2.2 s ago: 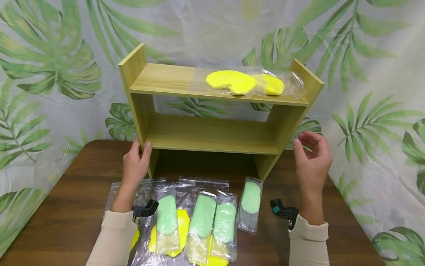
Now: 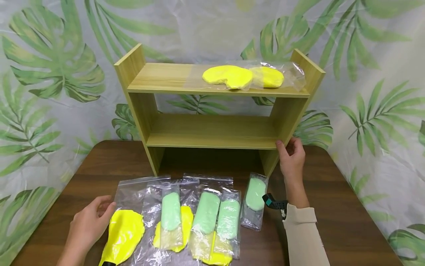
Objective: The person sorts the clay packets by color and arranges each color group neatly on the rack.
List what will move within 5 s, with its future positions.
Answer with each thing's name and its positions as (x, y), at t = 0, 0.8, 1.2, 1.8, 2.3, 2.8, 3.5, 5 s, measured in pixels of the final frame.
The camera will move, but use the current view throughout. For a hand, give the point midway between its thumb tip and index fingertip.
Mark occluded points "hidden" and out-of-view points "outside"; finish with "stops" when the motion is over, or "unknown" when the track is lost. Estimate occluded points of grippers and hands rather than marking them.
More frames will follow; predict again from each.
large oval yellow clay packet: (125, 231) (125, 232) (125, 232) (127, 232) (131, 229) (130, 225) (132, 212) (162, 105)
left hand: (118, 198) (117, 228) (119, 232) (124, 228) (126, 221) (126, 214) (123, 197) (136, 85)

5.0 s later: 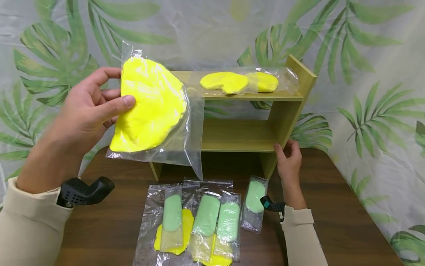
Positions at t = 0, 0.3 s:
large oval yellow clay packet: (153, 109) (162, 66)
left hand: (136, 91) (142, 54)

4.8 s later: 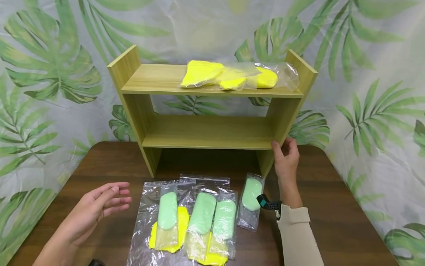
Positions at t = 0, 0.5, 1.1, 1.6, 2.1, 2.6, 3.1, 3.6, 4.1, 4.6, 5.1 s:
round yellow clay packet: (169, 233) (169, 233) (169, 233) (169, 232) (169, 233) (169, 233) (165, 231) (163, 230) (163, 228) (166, 226) (163, 214)
green clay packet: (168, 214) (168, 214) (168, 214) (168, 214) (168, 214) (168, 214) (166, 213) (165, 212) (174, 205) (178, 202) (190, 185)
left hand: (130, 186) (132, 210) (130, 209) (140, 211) (149, 210) (152, 217) (149, 213) (154, 212) (157, 219) (165, 216) (160, 205)

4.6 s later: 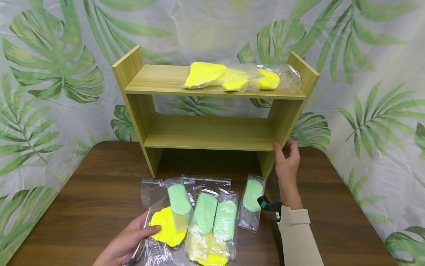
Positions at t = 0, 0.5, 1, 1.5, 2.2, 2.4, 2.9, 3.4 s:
round yellow clay packet: (167, 226) (164, 215) (155, 204) (149, 186) (130, 138) (130, 118) (144, 65) (161, 36)
green clay packet: (179, 202) (192, 185) stops
left hand: (166, 217) (162, 205) (148, 196) (141, 180) (120, 133) (118, 112) (134, 56) (153, 27)

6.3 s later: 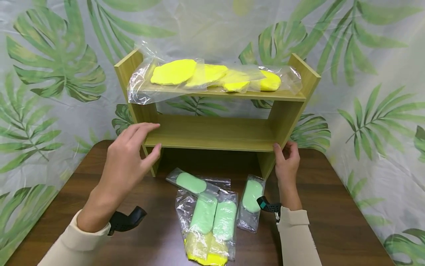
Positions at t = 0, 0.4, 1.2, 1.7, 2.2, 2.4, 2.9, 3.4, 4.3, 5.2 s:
cracked yellow clay packet: (207, 248) (207, 248) (207, 248) (211, 247) (217, 248) (220, 249) (209, 247) (200, 240) (198, 236) (171, 190)
green clay packet: (192, 183) (192, 183) (192, 183) (192, 183) (194, 187) (195, 187) (192, 190) (193, 184) (200, 188) (200, 188)
long green clay packet: (203, 218) (203, 218) (203, 218) (206, 218) (211, 220) (213, 220) (211, 221) (212, 214) (225, 221) (225, 221)
crinkled green clay packet: (224, 223) (224, 223) (224, 223) (228, 222) (232, 222) (234, 222) (232, 227) (231, 228) (237, 223) (237, 223)
left hand: (162, 135) (164, 171) (174, 212) (183, 220) (192, 220) (195, 224) (200, 223) (198, 221) (193, 219) (161, 171)

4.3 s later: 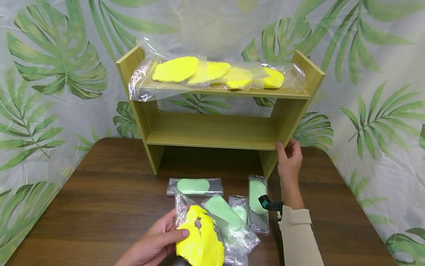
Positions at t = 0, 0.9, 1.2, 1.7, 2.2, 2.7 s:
cracked yellow clay packet: (200, 234) (173, 189) (158, 168) (140, 108) (148, 29) hidden
left hand: (195, 218) (163, 170) (139, 151) (110, 90) outside unknown

